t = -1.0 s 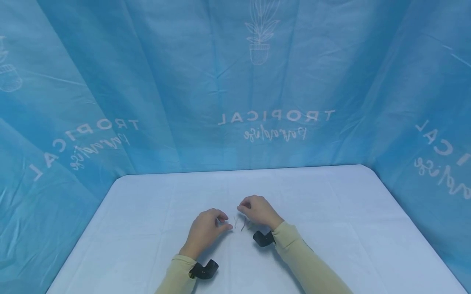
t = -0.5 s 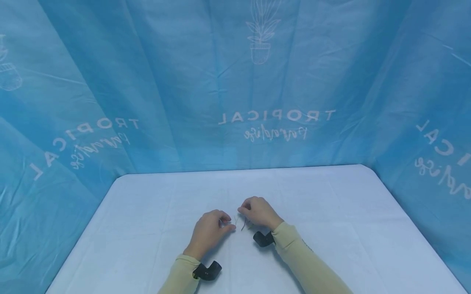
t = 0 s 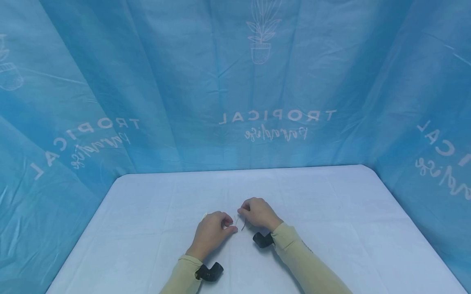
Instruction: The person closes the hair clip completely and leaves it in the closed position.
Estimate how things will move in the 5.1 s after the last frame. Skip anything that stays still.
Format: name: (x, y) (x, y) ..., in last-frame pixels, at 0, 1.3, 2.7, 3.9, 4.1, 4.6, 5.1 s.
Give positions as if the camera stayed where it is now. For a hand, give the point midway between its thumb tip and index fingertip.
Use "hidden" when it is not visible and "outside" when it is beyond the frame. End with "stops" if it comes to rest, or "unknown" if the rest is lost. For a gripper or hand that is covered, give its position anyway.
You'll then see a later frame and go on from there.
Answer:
cream snap hair clip: (236, 220) (236, 219) (230, 213) stops
left hand: (235, 226) (235, 225) (225, 218) (221, 214) stops

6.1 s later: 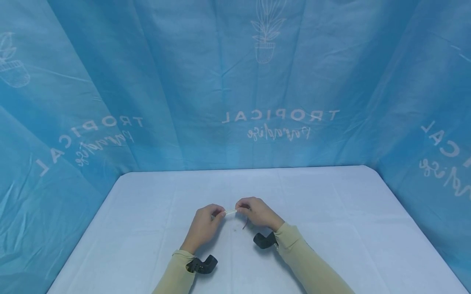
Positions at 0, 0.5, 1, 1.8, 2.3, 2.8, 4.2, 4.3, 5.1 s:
right hand: (238, 210) (238, 211) (238, 212) (238, 211) (238, 210) (238, 208) (233, 207) (233, 208) (226, 210)

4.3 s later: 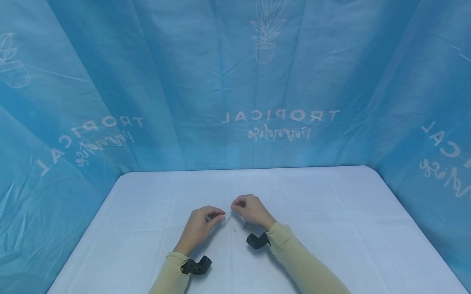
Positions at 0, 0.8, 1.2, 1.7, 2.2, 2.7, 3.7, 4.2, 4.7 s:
cream snap hair clip: (228, 215) (225, 217) (221, 216) (219, 217) (219, 218) (219, 218) hidden hidden hidden
left hand: (225, 216) (223, 221) (221, 220) (219, 221) (218, 222) (218, 220) (225, 218) (231, 220) (238, 224)
right hand: (233, 208) (226, 210) (224, 211) (222, 213) (221, 214) (226, 212) (247, 206) (252, 209) (252, 213)

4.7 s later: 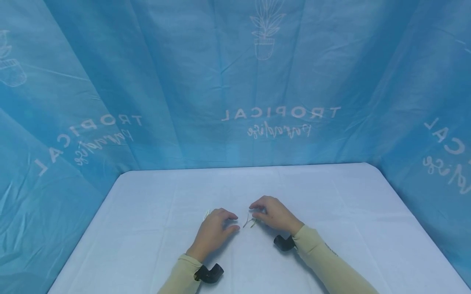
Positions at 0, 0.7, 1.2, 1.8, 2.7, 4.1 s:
right hand: (252, 212) (251, 215) (250, 215) (249, 215) (248, 216) (250, 221)

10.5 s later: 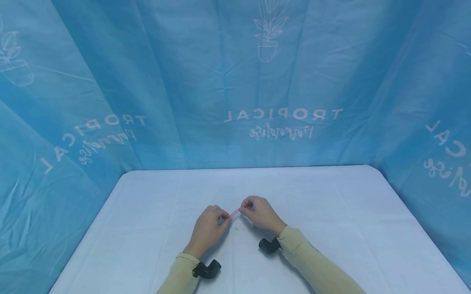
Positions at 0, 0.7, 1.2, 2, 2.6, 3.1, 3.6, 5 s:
pink snap hair clip: (235, 213) (233, 215) (230, 217) (227, 218) (225, 218) (225, 218) (226, 217) hidden
right hand: (242, 209) (238, 209) (235, 210) (231, 210) (229, 211) (228, 211) (234, 207) (262, 206)

